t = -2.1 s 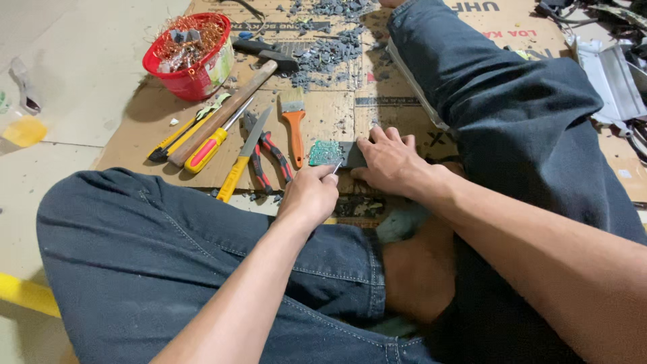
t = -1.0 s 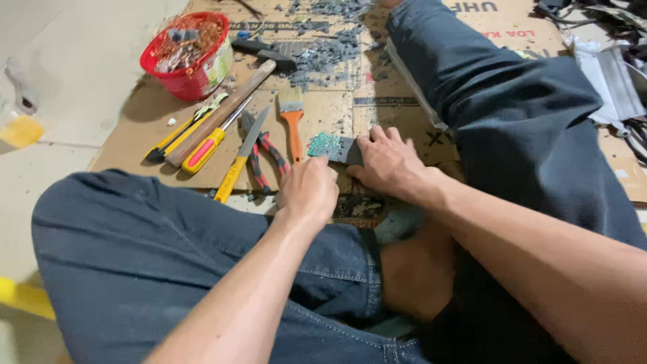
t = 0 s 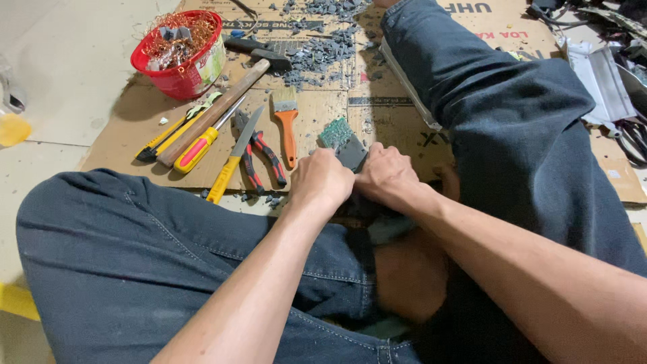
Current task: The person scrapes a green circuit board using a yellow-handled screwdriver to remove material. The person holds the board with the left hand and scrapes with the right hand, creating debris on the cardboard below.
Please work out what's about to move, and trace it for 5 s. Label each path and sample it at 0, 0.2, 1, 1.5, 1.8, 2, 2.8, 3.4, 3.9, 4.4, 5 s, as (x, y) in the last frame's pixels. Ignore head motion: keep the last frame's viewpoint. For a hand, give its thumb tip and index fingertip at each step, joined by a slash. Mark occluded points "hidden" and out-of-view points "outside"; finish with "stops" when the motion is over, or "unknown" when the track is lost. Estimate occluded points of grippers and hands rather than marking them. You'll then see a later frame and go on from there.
green circuit board with dark grey coating: (346, 146) (343, 144) (346, 150) (333, 147) (329, 152) (328, 150) (324, 147) stops
small screwdriver with amber-yellow handle: (331, 150) (333, 149) (323, 163) (317, 173) (315, 165) (313, 162) (314, 155) (323, 153) hidden hidden (317, 150)
left hand: (333, 169)/(331, 166) (330, 165)/(333, 171) (323, 158)/(319, 157) (318, 178)/(317, 169) (310, 187)/(315, 170) (309, 186)/(315, 171) (315, 181)/(316, 165) (317, 176)/(327, 165) (312, 179)/(319, 163) (316, 170)/(323, 170) (307, 178)/(324, 166)
right hand: (353, 170)/(377, 162) (340, 175)/(370, 164) (337, 180)/(376, 164) (333, 186)/(363, 151) (343, 173)/(342, 138) (333, 162)/(340, 134) stops

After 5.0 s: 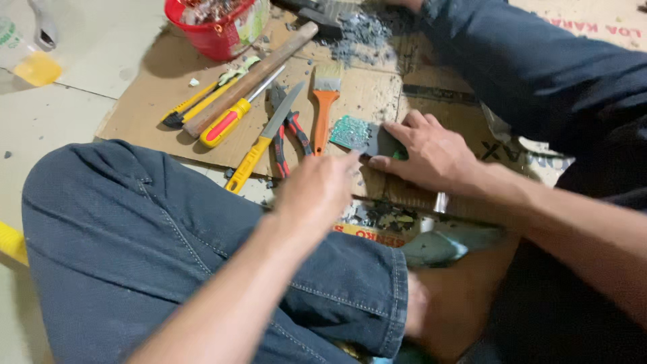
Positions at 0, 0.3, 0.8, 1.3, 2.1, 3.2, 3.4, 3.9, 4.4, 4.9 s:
green circuit board with dark grey coating: (368, 138) (370, 141) (369, 140) (372, 134) (392, 138) (369, 141) (369, 140) (377, 142) (385, 147) (370, 142)
left hand: (344, 183)/(365, 170) (347, 164)/(362, 161) (348, 164)/(366, 152) (373, 149)/(375, 140) (384, 144)/(380, 144) (351, 157)/(362, 147) (351, 151)/(362, 145) (359, 148)/(358, 148) (362, 133)/(357, 130) (348, 169)/(358, 148)
right hand: (373, 162)/(386, 129) (373, 167)/(382, 131) (373, 166)/(384, 130) (379, 165)/(391, 130) (389, 167)/(395, 134) (377, 173)/(387, 130) (375, 175)/(387, 131) (377, 177)/(387, 133) (372, 176)/(390, 138) (374, 172)/(404, 136)

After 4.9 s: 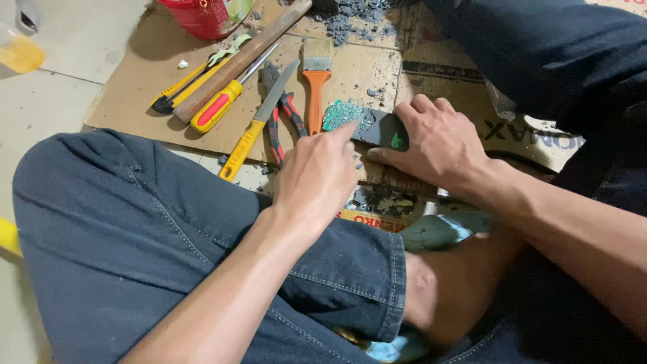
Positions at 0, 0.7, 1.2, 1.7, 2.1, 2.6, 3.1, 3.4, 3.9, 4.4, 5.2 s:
green circuit board with dark grey coating: (367, 124) (372, 121) (376, 126) (374, 122) (378, 125) (368, 124) (370, 125) (368, 128) (352, 119) (369, 115) (384, 132)
small screwdriver with amber-yellow handle: hidden hidden hidden hidden hidden hidden hidden hidden (346, 112) (353, 142) (355, 181)
knife with yellow handle: (258, 122) (258, 122) (258, 122) (258, 122) (258, 122) (258, 122) (258, 122) (258, 122) (258, 122) (258, 122) (286, 132)
left hand: (343, 153)/(354, 131) (356, 136)/(358, 139) (360, 137)/(360, 137) (363, 144)/(363, 148) (369, 133)/(369, 132) (358, 151)/(367, 136) (369, 145)/(378, 137) (365, 156)/(379, 152) (326, 157)/(330, 143) (342, 162)/(342, 170) (340, 120)/(320, 134)
right hand: (372, 156)/(403, 118) (377, 158)/(395, 123) (382, 161)/(395, 127) (384, 161)/(396, 126) (388, 161)/(395, 126) (375, 160)/(397, 129) (379, 164)/(399, 135) (377, 162)/(396, 124) (365, 164)/(351, 136) (367, 157)/(380, 105) (385, 170)/(413, 125)

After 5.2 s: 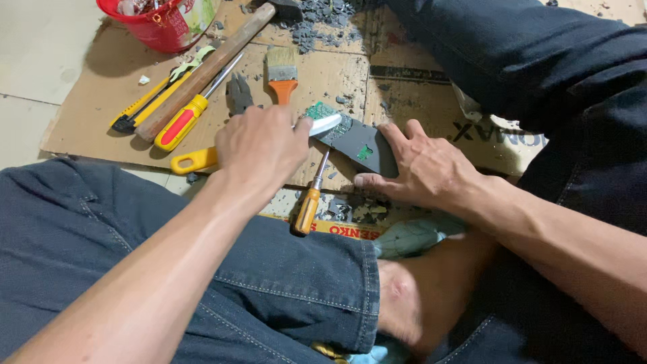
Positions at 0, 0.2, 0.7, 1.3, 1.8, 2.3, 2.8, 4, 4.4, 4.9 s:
green circuit board with dark grey coating: (354, 140) (355, 140) (345, 150) (345, 149) (345, 150) (346, 149) (344, 150) (351, 146) stops
knife with yellow handle: (255, 145) (262, 135) (240, 158) (243, 164) (244, 164) (244, 169) (241, 160) (259, 184) (262, 182) (267, 195)
left hand: (307, 130)/(290, 145) (314, 121)/(296, 136) (281, 154)/(280, 155) (318, 147)/(292, 162) (307, 142)/(296, 153) (317, 145)/(296, 159) (315, 142)/(305, 156) (323, 165)/(316, 168) (343, 158)/(325, 167) (325, 145)/(318, 157)
right hand: (356, 178)/(383, 130) (356, 182)/(384, 133) (350, 164)/(359, 125) (350, 169)/(356, 128) (350, 168)/(356, 127) (345, 169)/(358, 129) (347, 170)/(356, 128) (347, 168)/(355, 126) (346, 167)/(358, 127) (346, 169)/(360, 130)

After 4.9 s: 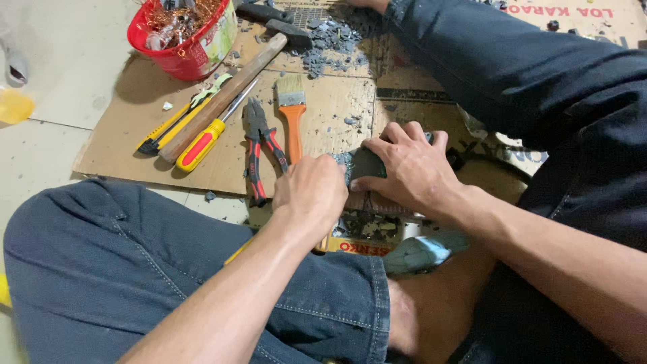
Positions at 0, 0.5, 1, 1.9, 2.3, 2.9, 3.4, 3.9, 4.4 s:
knife with yellow handle: (278, 213) (282, 212) (349, 160) (279, 195) (280, 201) (269, 182) (270, 189) (268, 184) (279, 195)
left hand: (333, 166)/(327, 177) (348, 168)/(333, 177) (360, 167)/(339, 178) (328, 170)/(330, 174) (330, 171)/(333, 174) (332, 150)/(336, 158) (327, 160)/(325, 171) (323, 160)/(326, 166) (335, 172)/(335, 172)

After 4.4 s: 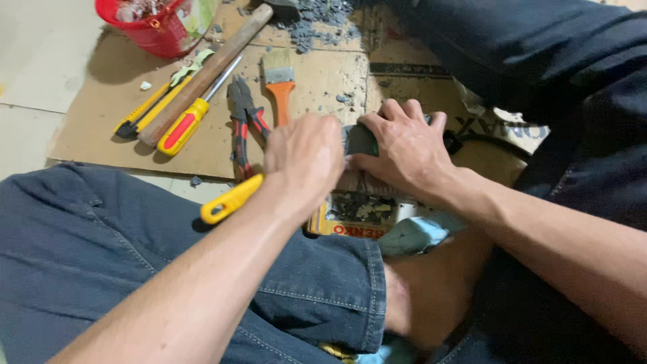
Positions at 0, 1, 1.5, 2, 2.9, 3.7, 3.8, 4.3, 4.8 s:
knife with yellow handle: (269, 177) (264, 173) (261, 176) (258, 175) (261, 167) (264, 167) (270, 164) (252, 141) (256, 144)
left hand: (326, 151)/(327, 152) (324, 153)/(323, 160) (315, 141)/(318, 145) (315, 146)/(315, 149) (330, 138)/(324, 145) (322, 131)/(323, 135) (325, 130)/(329, 139) (321, 128)/(328, 127) (325, 129)/(324, 133)

